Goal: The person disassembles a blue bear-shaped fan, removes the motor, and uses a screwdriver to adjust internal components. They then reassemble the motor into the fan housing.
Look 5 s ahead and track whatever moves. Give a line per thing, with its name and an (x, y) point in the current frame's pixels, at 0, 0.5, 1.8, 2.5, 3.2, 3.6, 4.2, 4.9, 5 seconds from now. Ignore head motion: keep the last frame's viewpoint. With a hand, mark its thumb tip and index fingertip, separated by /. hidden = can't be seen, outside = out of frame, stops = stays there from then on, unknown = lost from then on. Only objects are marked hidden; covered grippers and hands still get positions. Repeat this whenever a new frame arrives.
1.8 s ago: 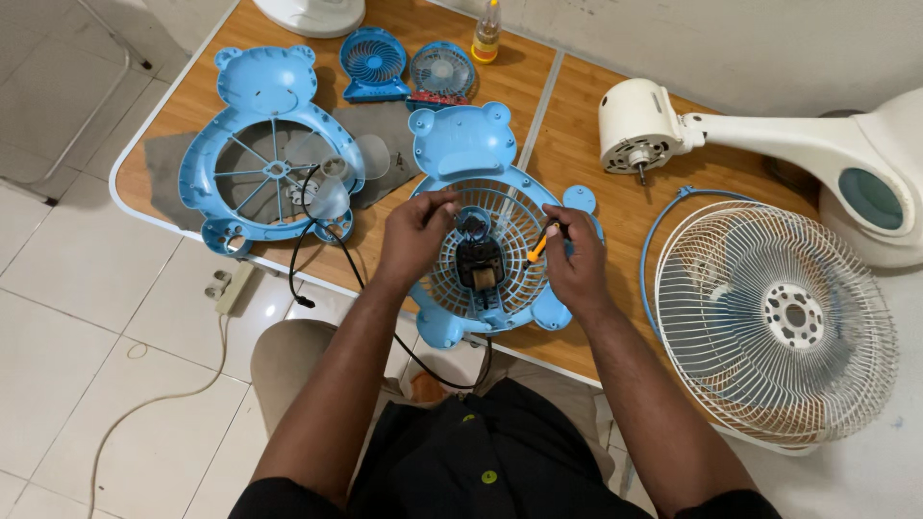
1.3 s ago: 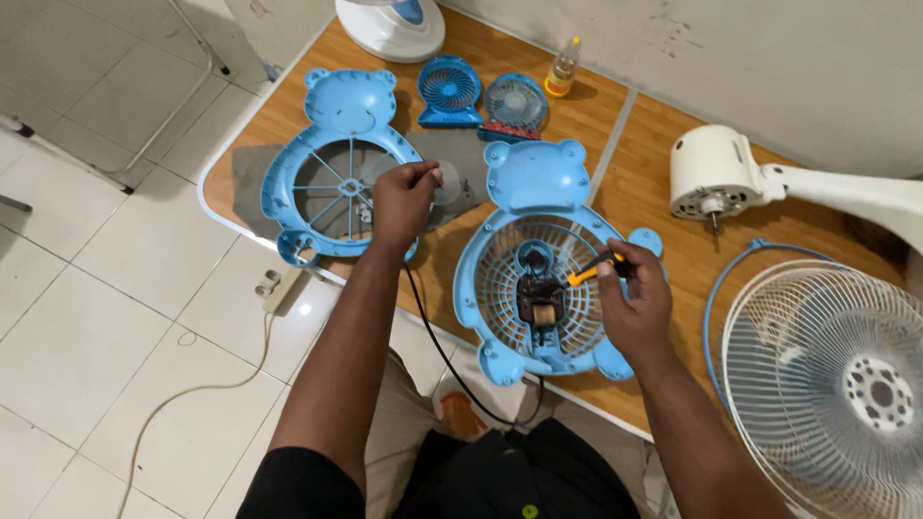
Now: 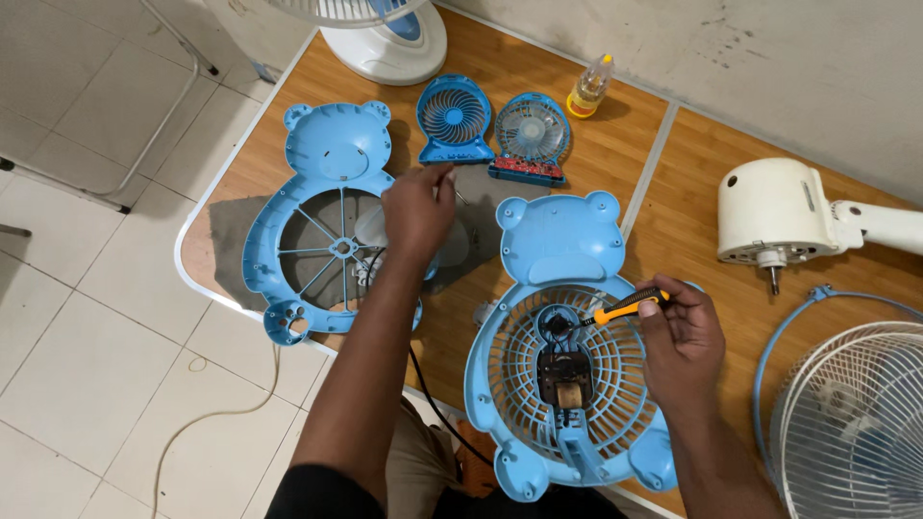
orange and black screwdriver: (626, 307) (599, 352) (559, 382) (545, 388) (542, 376) hidden hidden hidden hidden
blue bear-shaped fan housing with grille and motor: (565, 356) (564, 357) (557, 362) (563, 363) (558, 337) (558, 338) (564, 338) (572, 339) (575, 340)
left hand: (450, 178)/(449, 169) (495, 365)/(488, 339) (501, 402)/(501, 368) (509, 393)/(509, 362) (539, 400)/(520, 376) (534, 392)/(521, 371) (532, 394)/(519, 375) (541, 393)/(524, 364) (538, 393)/(522, 372)
right hand: (646, 306)/(658, 281) (603, 357)/(613, 328) (552, 387)/(573, 366) (532, 402)/(539, 369) (541, 375)/(561, 361) (543, 386)/(546, 377) (561, 378)/(570, 356) (551, 381)/(566, 367) (549, 377)/(554, 351)

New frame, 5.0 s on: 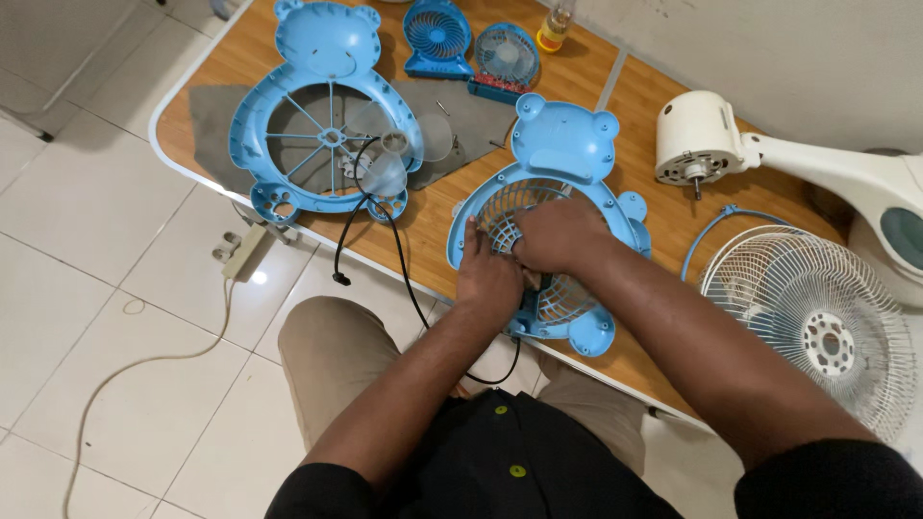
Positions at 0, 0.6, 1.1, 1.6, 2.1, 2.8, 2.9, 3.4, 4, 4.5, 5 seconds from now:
left hand: (514, 273)/(499, 261) (498, 249)/(496, 245) (495, 252)/(501, 250) (498, 251)/(502, 251) stops
right hand: (528, 247)/(530, 231) (524, 246)/(514, 206) (539, 233)/(528, 208) (527, 239)/(526, 219) (531, 235)/(529, 208) (530, 242)/(534, 215) (529, 240)/(533, 217) (535, 234)/(533, 209) stops

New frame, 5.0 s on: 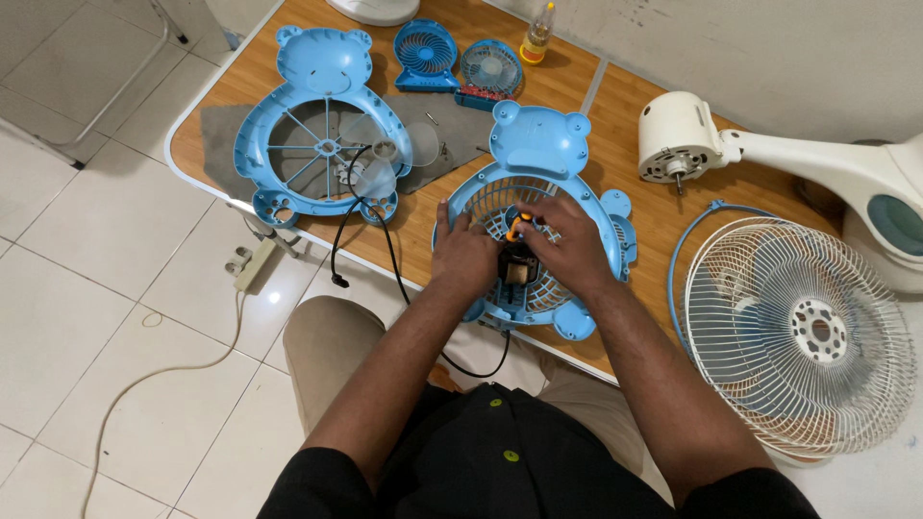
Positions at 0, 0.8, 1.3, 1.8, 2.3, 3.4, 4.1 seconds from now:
orange and black screwdriver: (519, 225) (522, 223) (523, 221) (521, 222) (525, 222) (533, 223) (588, 227)
left hand: (494, 249)/(499, 249) (495, 251)/(500, 249) (499, 246)/(492, 245) (500, 246)/(488, 247) (487, 248)/(484, 247) (501, 240)/(498, 243) (504, 240)/(490, 230)
right hand: (522, 230)/(521, 205) (525, 227)/(524, 204) (528, 226)/(525, 200) (529, 228)/(524, 203) (521, 233)/(526, 207) (535, 233)/(537, 204) (596, 232)/(607, 213)

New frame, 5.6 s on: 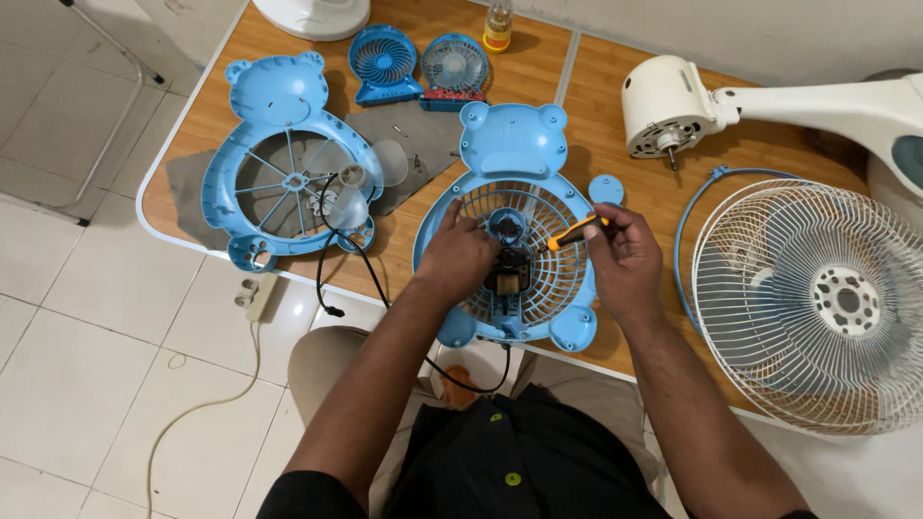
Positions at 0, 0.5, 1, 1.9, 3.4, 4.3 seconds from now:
black motor bracket: (512, 259) (512, 259) (511, 257) (508, 246) (461, 223) (462, 226)
left hand: (483, 254)/(484, 253) (494, 257)/(488, 248) (486, 253)/(487, 252) (492, 246)/(496, 243) (458, 240)/(451, 206) (459, 243)/(453, 210)
right hand: (589, 231)/(597, 209) (536, 268)/(532, 243) (524, 269)/(519, 250) (524, 261)/(522, 243) (524, 263)/(520, 249) (520, 256)/(519, 247)

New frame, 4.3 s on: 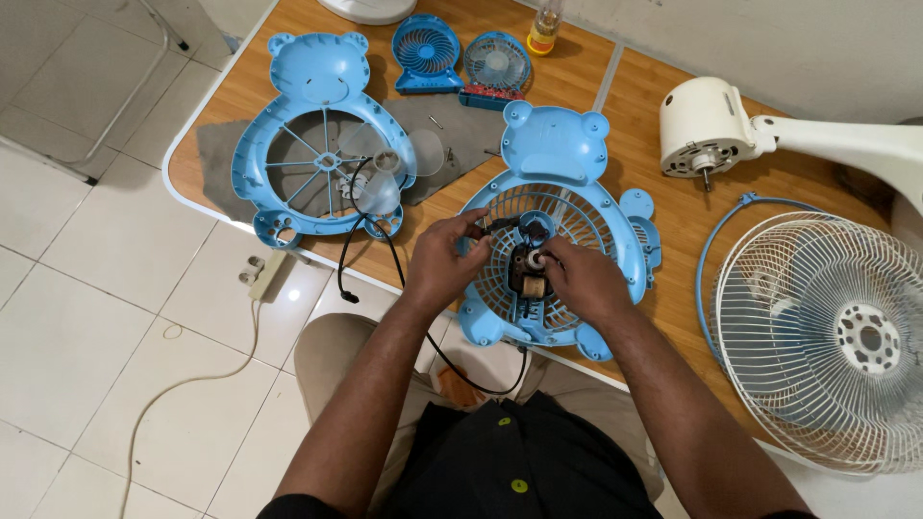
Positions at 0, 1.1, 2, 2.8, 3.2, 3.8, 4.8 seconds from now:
orange and black screwdriver: hidden (595, 295) (604, 292) (614, 297) (612, 299) (598, 248) (606, 263)
black motor bracket: (493, 226) (490, 231) (488, 227) (489, 225) (488, 225) (489, 219) (445, 113)
metal rotor with shaft: (537, 259) (540, 248) (551, 241) (566, 251) (558, 251) (552, 240) (562, 242)
left hand: (488, 243)/(485, 209) (488, 246)/(484, 211) (482, 243)/(476, 211) (481, 242)/(474, 209) (478, 243)/(473, 210) (478, 238)/(471, 203) (436, 131)/(430, 106)
right hand: (545, 262)/(544, 254) (561, 238)/(562, 248) (574, 234)/(570, 242) (589, 238)/(585, 247) (579, 241)/(575, 247) (565, 233)/(564, 228) (583, 235)/(578, 238)

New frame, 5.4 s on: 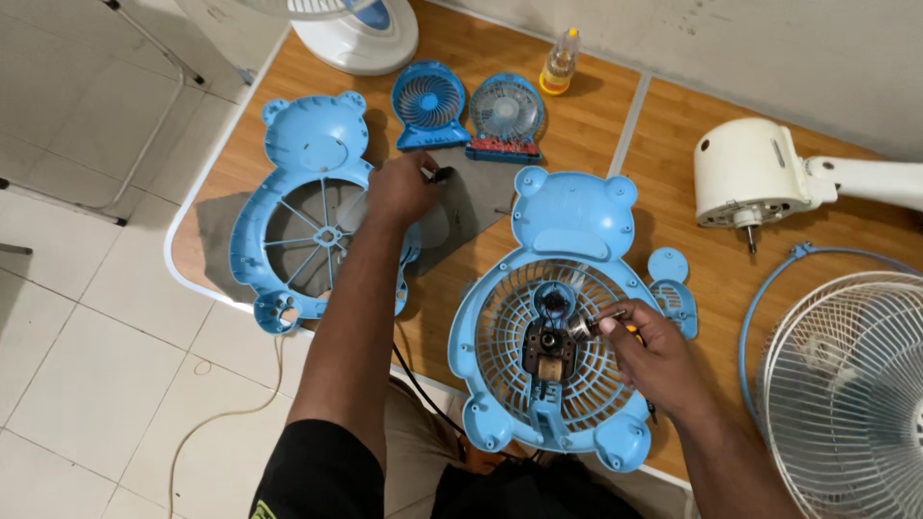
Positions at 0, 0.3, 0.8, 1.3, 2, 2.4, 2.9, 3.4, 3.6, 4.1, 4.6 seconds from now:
orange and black screwdriver: (633, 334) (630, 341) (628, 406) (640, 468) (724, 475) (698, 479) (742, 474) (746, 482) (732, 489) (709, 495) (717, 478)
black motor bracket: (438, 174) (443, 186) (434, 201) stops
metal rotor with shaft: (581, 329) (579, 335) (587, 351) (591, 403) (624, 431) (621, 421) (606, 416) (600, 406) stops
left hand: (434, 188)/(434, 168) (432, 194)/(432, 173) (527, 356)/(519, 331) (552, 434)/(555, 416) (590, 437)/(601, 414) (601, 428)/(621, 403) (584, 418)/(611, 401) (579, 408)/(607, 390) (586, 418)/(609, 391) (587, 416)/(603, 383) (591, 431)/(584, 372)
right hand: (606, 323)/(599, 326) (603, 331)/(597, 332) (618, 341)/(605, 343) (633, 393)/(627, 386) (670, 453)/(671, 436) (645, 449)/(651, 429) (758, 467)/(763, 419) (773, 495)/(817, 482) (747, 504)/(797, 500) (711, 511)/(752, 517) (728, 489)/(772, 486)

